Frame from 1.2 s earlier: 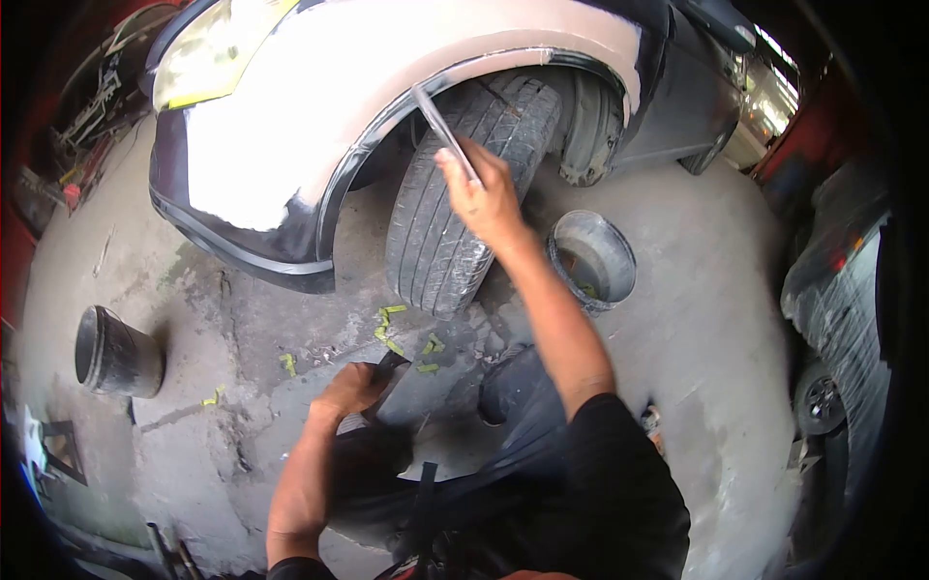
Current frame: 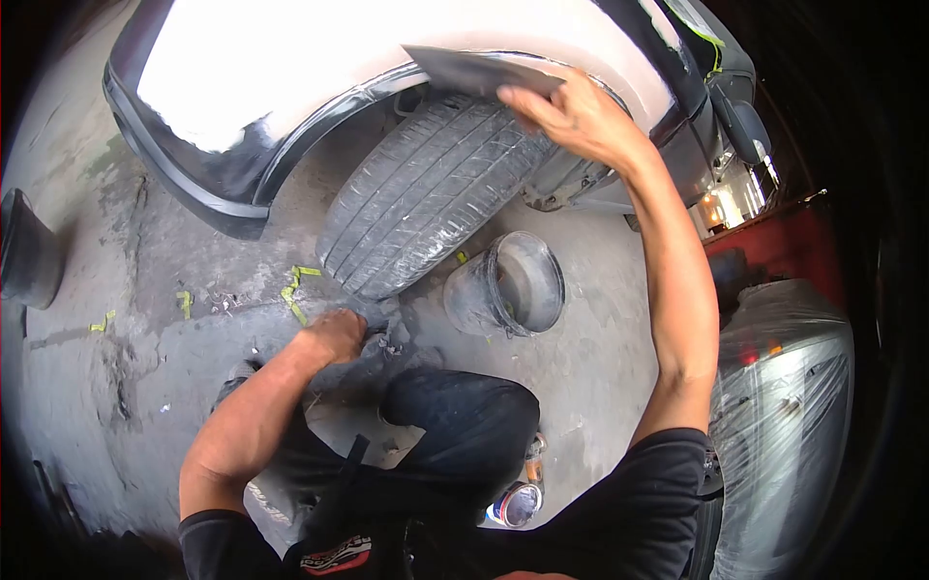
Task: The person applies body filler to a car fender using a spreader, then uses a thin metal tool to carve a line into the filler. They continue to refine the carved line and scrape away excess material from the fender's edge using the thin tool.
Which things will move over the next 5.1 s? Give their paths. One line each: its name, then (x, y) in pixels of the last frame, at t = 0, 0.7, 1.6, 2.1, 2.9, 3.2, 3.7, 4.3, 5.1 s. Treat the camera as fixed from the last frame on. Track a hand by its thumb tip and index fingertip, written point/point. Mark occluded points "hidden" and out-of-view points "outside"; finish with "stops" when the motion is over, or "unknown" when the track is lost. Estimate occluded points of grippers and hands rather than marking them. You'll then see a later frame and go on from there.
wide flat metal spreader: (486, 72) (509, 199) (451, 95) (500, 83) (568, 88) (624, 159) (644, 179) (635, 133) (622, 110)
putty knife with dark handle: (373, 329) (367, 254) (386, 310) (382, 303) (371, 309) (376, 303) (377, 306) (362, 312) (369, 315)
left hand: (355, 342)/(352, 335) (365, 269)/(352, 275) (381, 317)/(366, 318) (374, 318)/(360, 317) (371, 317)/(356, 318) (371, 316)/(356, 315) (378, 322)/(363, 314) (358, 322)/(361, 303) (367, 328)/(353, 321)
right hand: (503, 98)/(496, 92) (499, 237)/(495, 225) (511, 78)/(468, 59) (562, 79)/(498, 48) (600, 103)/(572, 62) (620, 173)/(616, 158) (643, 180)/(622, 172) (633, 123)/(615, 116) (619, 90)/(592, 77)

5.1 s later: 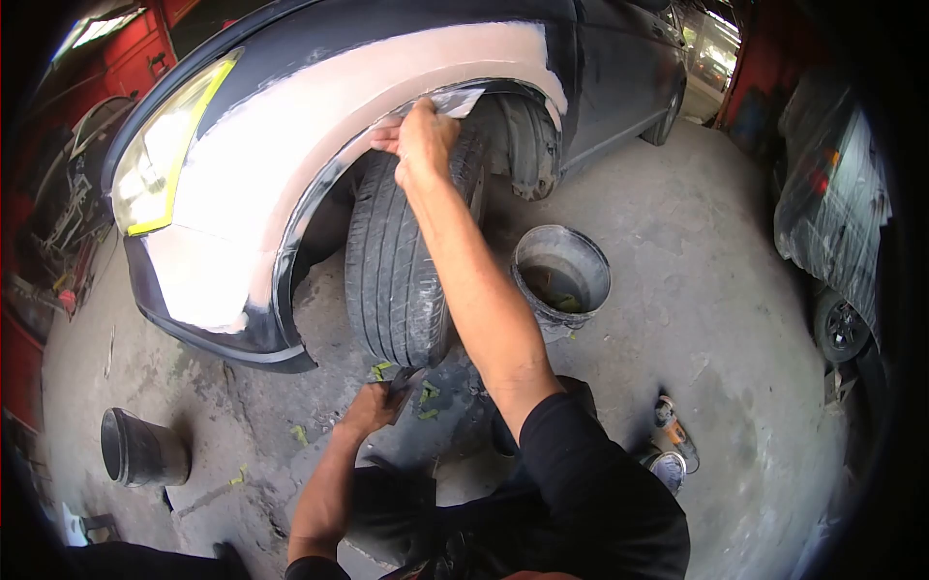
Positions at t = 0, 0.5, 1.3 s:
wide flat metal spreader: (443, 106) (377, 146) (436, 117)
right hand: (424, 96)/(397, 110) (338, 153)/(318, 174) (416, 113)/(395, 124)

